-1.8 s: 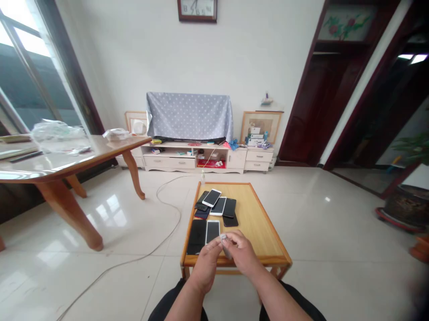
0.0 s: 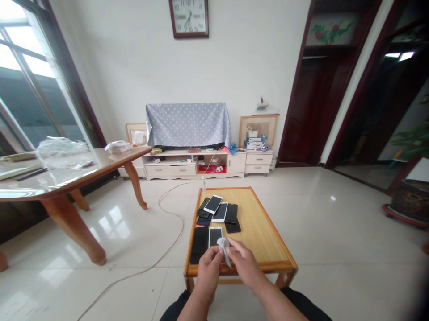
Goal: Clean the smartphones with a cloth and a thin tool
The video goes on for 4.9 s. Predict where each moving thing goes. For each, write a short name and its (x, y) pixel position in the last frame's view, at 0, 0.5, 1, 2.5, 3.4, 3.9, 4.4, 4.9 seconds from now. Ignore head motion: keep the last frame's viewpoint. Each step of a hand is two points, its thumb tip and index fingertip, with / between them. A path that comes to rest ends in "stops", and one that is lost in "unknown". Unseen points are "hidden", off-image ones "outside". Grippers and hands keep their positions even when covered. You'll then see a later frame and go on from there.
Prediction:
white cleaning cloth: (224, 247) (239, 248) (236, 245) (232, 241) (235, 234) (234, 243) (234, 246) (239, 243)
white smartphone: (215, 239) (215, 239) (215, 239) (219, 238) (221, 233) (227, 235) (231, 237) (235, 238)
left hand: (224, 250)/(225, 254) (215, 255)/(215, 247) (229, 254)/(223, 243) (228, 249)/(226, 241) (227, 239)/(226, 241) (233, 244)/(232, 243) (235, 246)/(236, 245) (238, 247)/(240, 246)
right hand: (229, 248)/(226, 238) (237, 242)/(238, 244) (237, 240)/(237, 243) (234, 237)/(235, 239) (238, 230)/(236, 233) (235, 238)/(237, 243) (237, 242)/(235, 241) (238, 240)/(238, 242)

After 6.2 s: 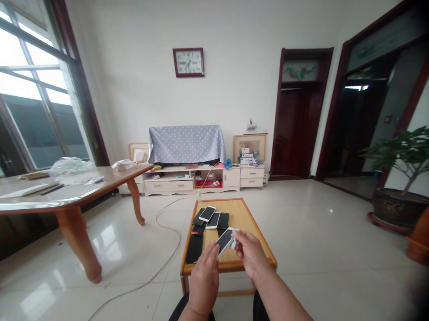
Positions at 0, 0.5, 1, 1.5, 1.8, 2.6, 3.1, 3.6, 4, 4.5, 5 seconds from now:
white cleaning cloth: (235, 240) (242, 251) (235, 254) (231, 262) (235, 257) (231, 256) (240, 249) (236, 252) (240, 260) (252, 267) (255, 273)
white smartphone: (224, 243) (230, 252) (228, 259) (230, 257) (228, 261) (227, 264) (235, 269) (233, 271) (226, 265) (230, 269) (227, 265)
left hand: (213, 261)/(219, 245) (231, 265)/(219, 239) (227, 274)/(220, 249) (226, 273)/(223, 253) (228, 276)/(223, 253) (233, 281)/(226, 257) (232, 287)/(231, 257) (232, 287)/(231, 259) (226, 282)/(220, 256) (229, 281)/(224, 255) (226, 275)/(217, 252)
right hand: (234, 231)/(235, 236) (241, 243)/(242, 249) (235, 257)/(237, 261) (235, 261)/(234, 264) (236, 256)/(236, 259) (233, 250)/(234, 253) (239, 242)/(239, 246) (237, 248)/(237, 251) (241, 245)/(242, 254) (246, 251)/(245, 251) (247, 256)/(247, 257)

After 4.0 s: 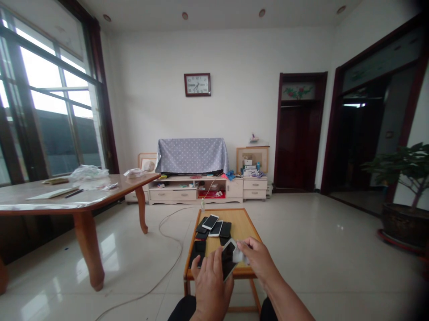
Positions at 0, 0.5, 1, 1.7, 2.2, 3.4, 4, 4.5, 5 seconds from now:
white cleaning cloth: (239, 255) (248, 258) (251, 263) (249, 258) (248, 255) (247, 257) (247, 260) (246, 263) (241, 256)
white smartphone: (228, 259) (231, 261) (228, 258) (229, 252) (235, 262) (236, 263) (231, 261) (227, 260) (231, 261)
left hand: (227, 273)/(223, 250) (230, 272)/(226, 249) (227, 267)/(220, 246) (229, 261)/(222, 240) (232, 271)/(230, 247) (231, 273)/(230, 249) (228, 270)/(225, 247) (227, 269)/(223, 247) (231, 272)/(228, 249)

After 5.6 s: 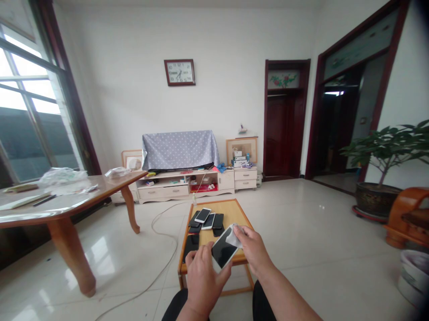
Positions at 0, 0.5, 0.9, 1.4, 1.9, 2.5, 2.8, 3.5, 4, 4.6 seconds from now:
white cleaning cloth: (234, 238) (219, 251) (221, 248) (217, 256) (218, 251) (226, 244) (227, 237) (228, 231) (222, 239) (223, 239)
white smartphone: (225, 249) (223, 245) (220, 250) (221, 248) (217, 248) (215, 249) (215, 247) (218, 239) stops
left hand: (225, 260)/(215, 244) (215, 258)/(213, 246) (219, 261)/(212, 247) (218, 262)/(214, 250) (215, 260)/(209, 248) (217, 260)/(207, 247) (220, 257)/(207, 247) (225, 249)/(218, 247) stops
right hand: (236, 227)/(232, 233) (222, 254)/(214, 253) (224, 245)/(223, 247) (221, 246)/(220, 248) (222, 247)/(221, 249) (226, 241)/(226, 243) (228, 230)/(230, 234) (229, 228)/(232, 234) (226, 237)/(229, 240) (226, 238)/(229, 241)

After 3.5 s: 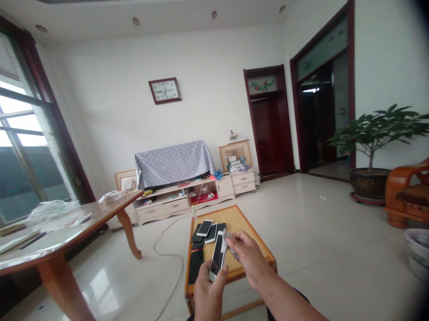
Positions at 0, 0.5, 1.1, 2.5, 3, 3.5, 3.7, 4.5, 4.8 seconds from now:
white cleaning cloth: (227, 243) (221, 254) (222, 253) (229, 252) (235, 259) stops
white smartphone: (219, 254) (217, 250) (217, 251) (218, 258) (221, 262) (225, 267) (226, 269) (230, 272) (227, 270)
left hand: (226, 264)/(220, 262) (225, 262)/(220, 259) (227, 262)/(219, 259) (230, 270)/(218, 252) unknown
right hand: (227, 240)/(230, 246) (225, 251)/(229, 254) (225, 252)/(229, 255) (233, 251)/(236, 253) (236, 256)/(236, 254) stops

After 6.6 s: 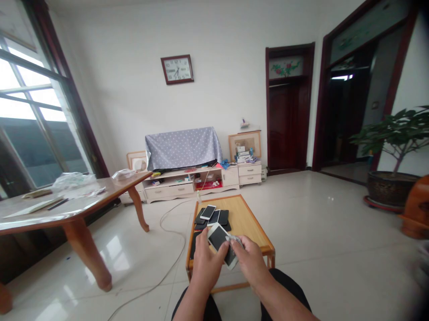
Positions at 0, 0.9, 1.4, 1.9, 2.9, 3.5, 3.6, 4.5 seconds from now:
white cleaning cloth: (233, 240) (230, 254) (234, 263) (234, 263) (237, 268) (231, 243) (232, 242) (237, 236)
white smartphone: (223, 245) (222, 253) (225, 258) (227, 260) (220, 256) (235, 268) (236, 267) (232, 251)
left hand: (222, 242)/(209, 228) (232, 264)/(209, 232) (234, 275)/(213, 235) (236, 276)/(214, 236) (230, 269)/(207, 235) (240, 288)/(228, 242) (243, 289)/(228, 241) (232, 255)/(234, 252)
right hand: (231, 239)/(230, 246) (234, 248)/(229, 254) (232, 251)/(233, 252) (233, 253)/(234, 251) (235, 260)/(235, 258) (227, 245)/(226, 247) (228, 242)/(227, 245) (240, 234)/(234, 237)

